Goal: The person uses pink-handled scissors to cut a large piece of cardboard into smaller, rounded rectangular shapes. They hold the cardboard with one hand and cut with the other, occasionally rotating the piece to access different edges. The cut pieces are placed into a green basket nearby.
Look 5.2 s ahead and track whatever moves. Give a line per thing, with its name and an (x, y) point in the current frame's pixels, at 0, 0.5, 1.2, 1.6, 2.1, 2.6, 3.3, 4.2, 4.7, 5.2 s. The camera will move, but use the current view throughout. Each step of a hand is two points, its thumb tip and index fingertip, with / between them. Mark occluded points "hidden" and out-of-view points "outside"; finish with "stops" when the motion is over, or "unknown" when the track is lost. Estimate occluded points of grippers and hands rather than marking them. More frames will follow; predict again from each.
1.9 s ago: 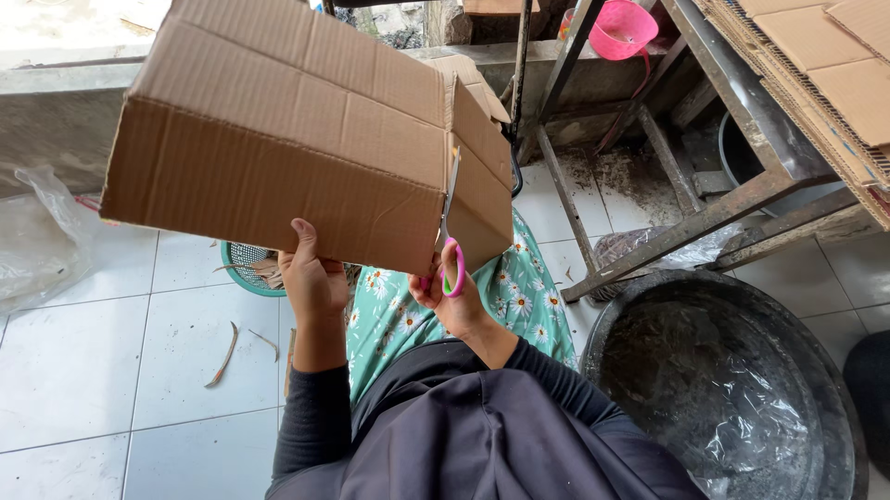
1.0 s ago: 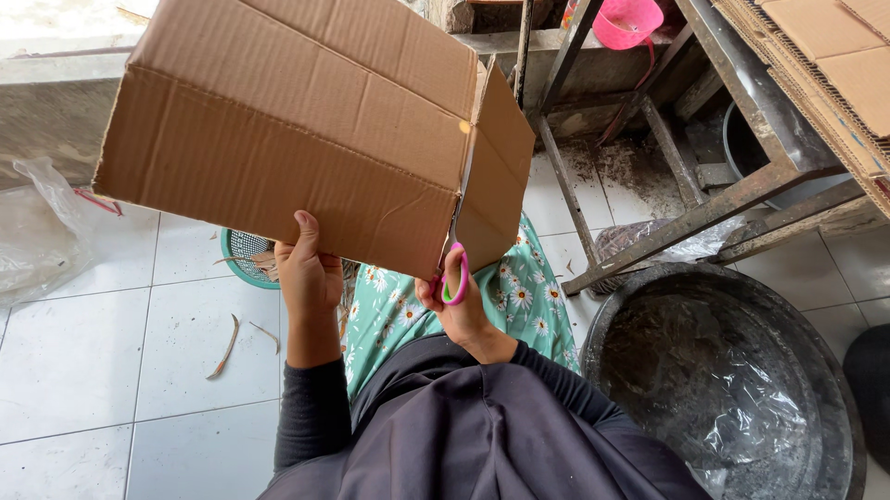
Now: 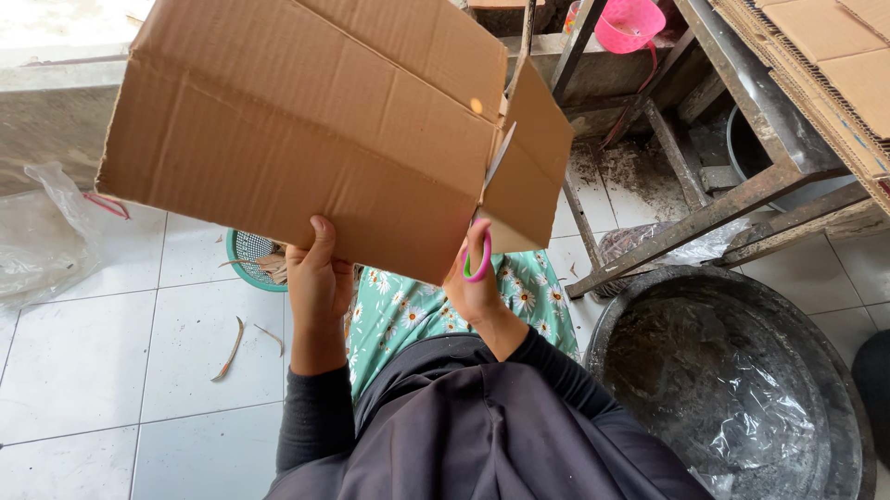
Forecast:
pink-handled scissors: (480, 215) (476, 204) (440, 188) (422, 176) (407, 168) (551, 186) (580, 245) (541, 258) (564, 283) (600, 248)
large creased cardboard sheet: (306, 128) (295, 122) (279, 118) (250, 111) (250, 84) (396, 175) (440, 243) (434, 208) (531, 162) (471, 250)
wide cardboard offcut: (531, 160) (522, 155) (484, 151) (466, 155) (428, 147) stops
left hand: (314, 219)/(327, 206) (312, 223)/(319, 204) (297, 202)/(309, 195) (263, 172)/(274, 164) (267, 169)/(272, 197) (301, 225)/(295, 205) (296, 247)/(337, 219) (404, 277)/(404, 261) (447, 284)/(482, 243) (395, 232)/(401, 216)
right hand: (483, 227)/(446, 230) (481, 218)/(440, 205) (439, 181)/(413, 208) (434, 174)/(412, 212) (403, 170)/(393, 199) (537, 201)/(504, 200) (550, 265)/(552, 254) (519, 256)/(511, 263) (557, 253)/(553, 257) (576, 265)/(559, 248)

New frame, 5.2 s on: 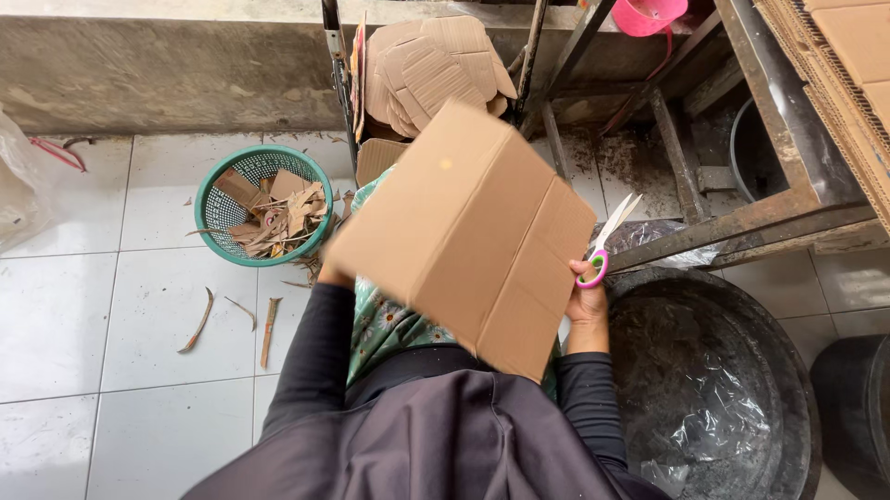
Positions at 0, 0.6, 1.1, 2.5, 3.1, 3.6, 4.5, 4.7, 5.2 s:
pink-handled scissors: (599, 247) (579, 255) (588, 255) (597, 227) (588, 183) (553, 213) (536, 242) (532, 237) (502, 226)
large creased cardboard sheet: (466, 239) (465, 281) (470, 273) (467, 250) (441, 203) (449, 150) (384, 166) (382, 168) (382, 134)
rounded cardboard piece: (381, 160) (381, 160) (414, 120) (411, 38) (411, 38) (411, 38) hidden hidden hidden
left hand: (387, 215)/(395, 197) (375, 161)/(337, 146) (393, 171)/(382, 158) (406, 208)/(399, 190) (257, 210)/(326, 178) (392, 219)/(401, 210) (230, 216)/(250, 185) (321, 226)/(327, 196) (422, 227)/(449, 229)
right hand: (574, 263)/(558, 243) (546, 265)/(548, 259) (556, 263)/(557, 253) (563, 246)/(569, 222) (553, 190)/(557, 186) (516, 212)/(520, 214) (517, 260)/(503, 248) (493, 258)/(495, 229) (467, 244)/(464, 236)

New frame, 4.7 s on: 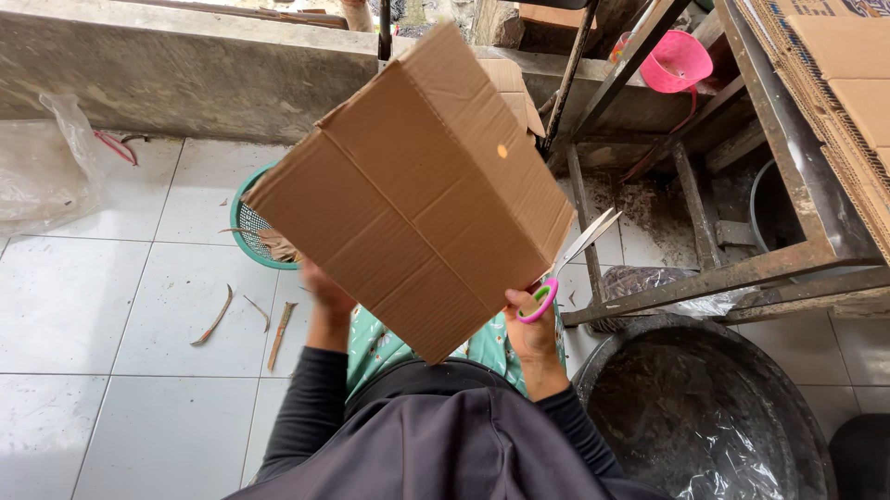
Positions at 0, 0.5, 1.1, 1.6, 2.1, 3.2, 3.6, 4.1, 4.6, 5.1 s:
pink-handled scissors: (553, 275) (525, 262) (472, 309) (485, 300) (468, 308) (484, 314) (484, 312) (482, 310) (496, 321) (493, 310)
large creased cardboard sheet: (414, 197) (418, 167) (370, 123) (394, 135) (372, 143) (426, 147) (415, 147) (407, 144) (450, 148) (434, 152)
left hand: (352, 247)/(360, 219) (446, 256)/(472, 260) (375, 234)/(398, 235) (415, 261)/(421, 245) (452, 260)/(453, 252) (477, 288)/(473, 300) (471, 290)/(467, 284) (467, 292)/(469, 287) (482, 309)/(481, 316) (479, 303)/(478, 300)
right hand: (514, 293)/(518, 264) (490, 277)/(487, 269) (485, 359)/(439, 328) (491, 331)/(452, 322) (475, 336)/(441, 329) (469, 336)/(455, 322) (464, 340)/(458, 331) (473, 344)/(456, 336) (483, 351)/(466, 328) (476, 339)/(468, 338)

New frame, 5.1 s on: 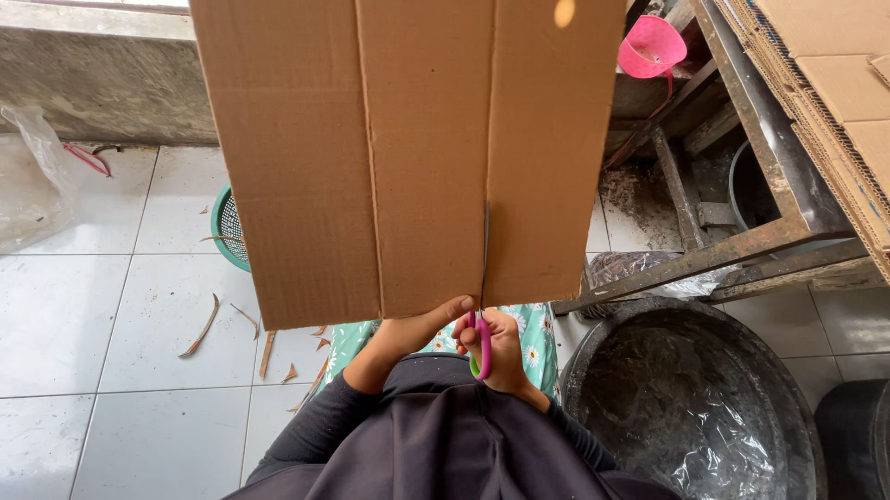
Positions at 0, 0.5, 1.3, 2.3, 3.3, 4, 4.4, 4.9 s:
pink-handled scissors: (481, 306) (499, 297) (512, 277) (462, 300) (483, 299) (496, 290) (513, 272) (543, 259)
large creased cardboard sheet: (414, 150) (459, 150) (471, 153) (410, 126) (355, 109) (450, 128) (426, 133) (474, 146)
left hand: (466, 299)/(466, 297) (476, 318)/(483, 308) (425, 286)/(436, 276) (414, 249)/(413, 229) (374, 250)/(377, 227) (404, 274)/(408, 256) (424, 288)/(432, 272) (452, 306)/(457, 288)
right hand: (466, 335)/(458, 335) (479, 318)/(477, 330) (512, 304)/(477, 297) (464, 324)/(430, 314) (515, 330)/(456, 346) (510, 330)/(460, 312) (531, 313)/(476, 291) (533, 283)/(520, 270)

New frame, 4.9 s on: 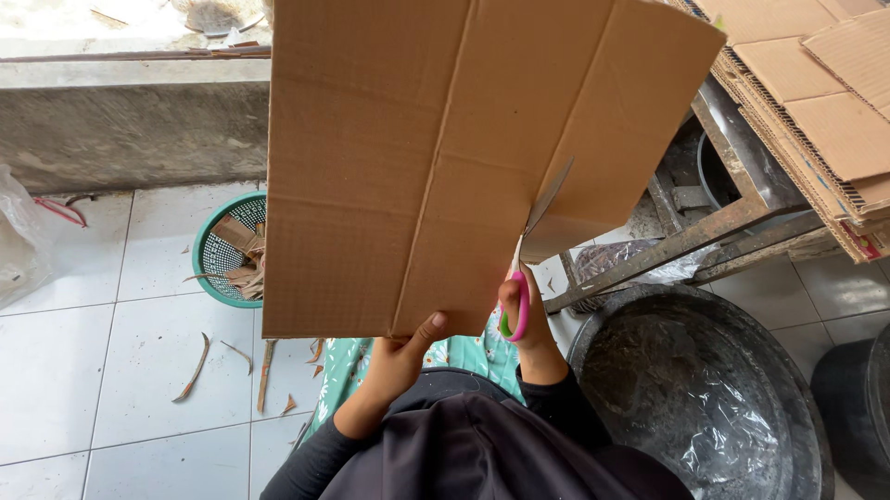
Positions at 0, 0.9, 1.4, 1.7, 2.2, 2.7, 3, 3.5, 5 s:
pink-handled scissors: (519, 261) (478, 263) (470, 262) (471, 259) (465, 255) (466, 248) (459, 245) (456, 231) (418, 186)
large creased cardboard sheet: (438, 160) (376, 178) (367, 184) (375, 203) (368, 216) (367, 221) (360, 226) (352, 229) (337, 218)
left hand: (434, 317)/(439, 300) (405, 333)/(415, 325) (400, 339)/(411, 327) (402, 343)/(414, 335) (400, 350)/(416, 354) (391, 355)/(403, 356) (390, 359)/(397, 393) (384, 366)/(389, 394) (378, 299)/(389, 308)
right hand: (511, 286)/(499, 275) (478, 277)/(459, 289) (463, 286)/(468, 307) (464, 278)/(458, 297) (456, 271)/(464, 296) (462, 256)/(459, 282) (447, 257)/(447, 279) (452, 237)/(448, 268) (410, 171)/(414, 207)

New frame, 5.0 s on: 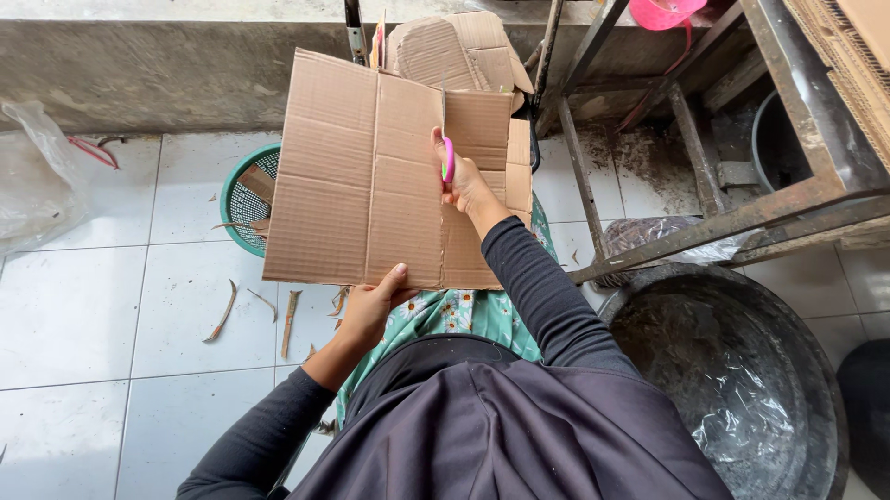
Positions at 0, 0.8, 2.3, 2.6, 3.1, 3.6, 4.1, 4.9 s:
pink-handled scissors: (446, 146) (452, 137) (460, 224) (462, 218) (468, 219) (471, 220) stops
large creased cardboard sheet: (359, 178) (359, 156) (395, 86) (401, 88) (412, 94) stops
narrow cardboard strip: (477, 174) (470, 141) stops
left hand: (398, 266)/(409, 275) (386, 239)/(395, 242) (297, 151)/(303, 149) (298, 143)/(304, 143) (298, 211)/(339, 156) (439, 182)/(440, 179) (442, 174)/(441, 172) (444, 177)/(444, 174)
right hand: (439, 129)/(440, 169) (448, 132)/(445, 166) (460, 248)/(445, 254) (467, 239)/(449, 254) (460, 241)/(457, 247) (472, 241)/(459, 249) (482, 241)/(457, 248) (472, 241)/(466, 253)

